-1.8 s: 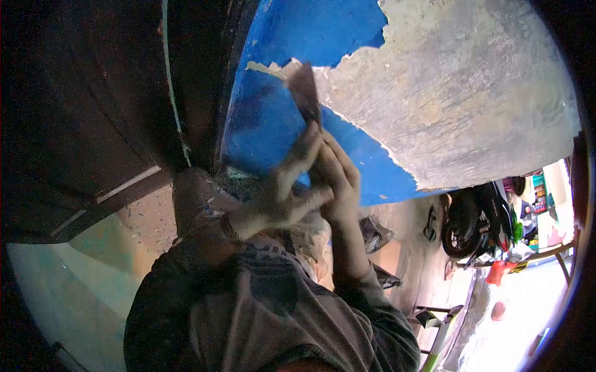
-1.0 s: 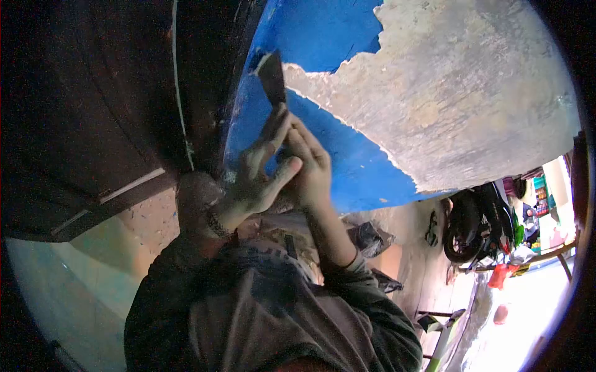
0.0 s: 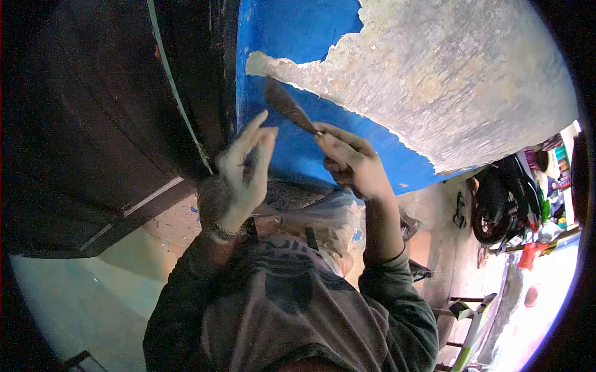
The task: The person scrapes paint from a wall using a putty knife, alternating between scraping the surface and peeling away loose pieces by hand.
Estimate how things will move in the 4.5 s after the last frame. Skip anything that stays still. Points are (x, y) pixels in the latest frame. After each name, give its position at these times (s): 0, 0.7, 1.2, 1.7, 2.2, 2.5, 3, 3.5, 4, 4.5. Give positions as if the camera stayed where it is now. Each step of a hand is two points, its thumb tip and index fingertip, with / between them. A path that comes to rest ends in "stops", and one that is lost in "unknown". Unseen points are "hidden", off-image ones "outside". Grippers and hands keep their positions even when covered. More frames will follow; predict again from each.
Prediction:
metal putty knife with wooden handle: (300, 118) (347, 156) (331, 113) (344, 110) (349, 125) (337, 136) (325, 117) (322, 101) (297, 95) (307, 100)
left hand: (272, 137)/(264, 109) (320, 149)/(314, 134) (328, 97)/(345, 118) (346, 108)/(360, 126) (344, 114)/(357, 130) (331, 117)/(344, 131) (320, 101)/(339, 116) (323, 103)/(337, 123) (294, 84)/(308, 103) (306, 97)/(318, 125)
right hand: (326, 134)/(312, 128) (365, 189)/(355, 169) (350, 144)/(334, 129) (368, 159)/(356, 139) (371, 161)/(353, 143) (351, 172)/(352, 157) (338, 146)/(332, 128) (338, 146)/(331, 130) (310, 132)/(305, 116) (314, 150)/(312, 130)

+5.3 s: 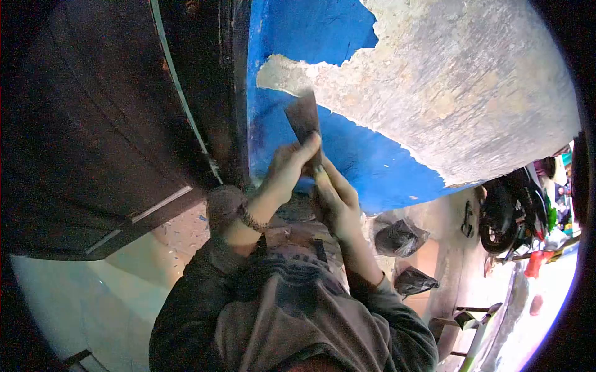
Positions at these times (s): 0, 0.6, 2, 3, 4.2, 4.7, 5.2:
metal putty knife with wooden handle: (311, 139) (335, 201) (382, 179) (426, 80) (443, 54) (490, 50) (475, 6)
left hand: (314, 132)/(318, 152) (329, 129)/(311, 96) (358, 30)/outside (420, 150)/(431, 96) (461, 133)/(440, 59) (447, 127)/(415, 55) (466, 101)/(418, 19)
right hand: (319, 177)/(319, 156) (333, 229)/(333, 210) (383, 205)/(382, 183) (462, 115)/(443, 96) (538, 96)/(512, 101) (572, 136)/(544, 131) unknown

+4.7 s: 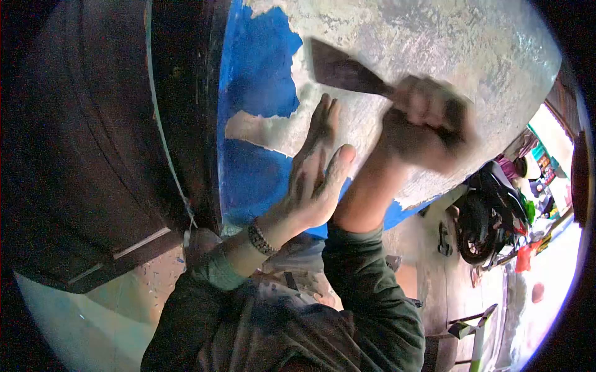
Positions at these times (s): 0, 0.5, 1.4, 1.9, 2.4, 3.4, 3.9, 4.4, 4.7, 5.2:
metal putty knife with wooden handle: (374, 84) (356, 56) (353, 21) (378, 0) (306, 5) outside outside outside outside outside
left hand: (352, 148)/(330, 102) (353, 126)/(327, 75) (340, 100)/(319, 57) (325, 103)/(300, 58) (225, 81)/(255, 59) (205, 55)/(196, 25) (205, 59)/(195, 33) (207, 60)/(198, 36) (206, 62)/(199, 39) unknown
right hand: (467, 116)/(439, 125) (446, 74)/(420, 84) (425, 11)/(413, 24) (492, 14)/(465, 15) outside unknown

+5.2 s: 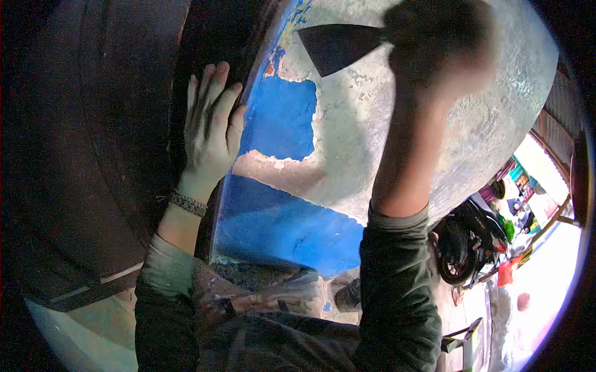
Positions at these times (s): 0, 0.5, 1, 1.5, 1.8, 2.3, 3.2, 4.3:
metal putty knife with wooden handle: (371, 38) (371, 62) (310, 130) (278, 190) (304, 217) (382, 112) (288, 133) (290, 142)
right hand: outside/(440, 11) (465, 47)/(445, 68) (369, 111)/(353, 129) (288, 178)/(286, 188) (335, 196)/(323, 206) (461, 140)/(429, 137) (282, 154)/(298, 130) (285, 162)/(300, 137)

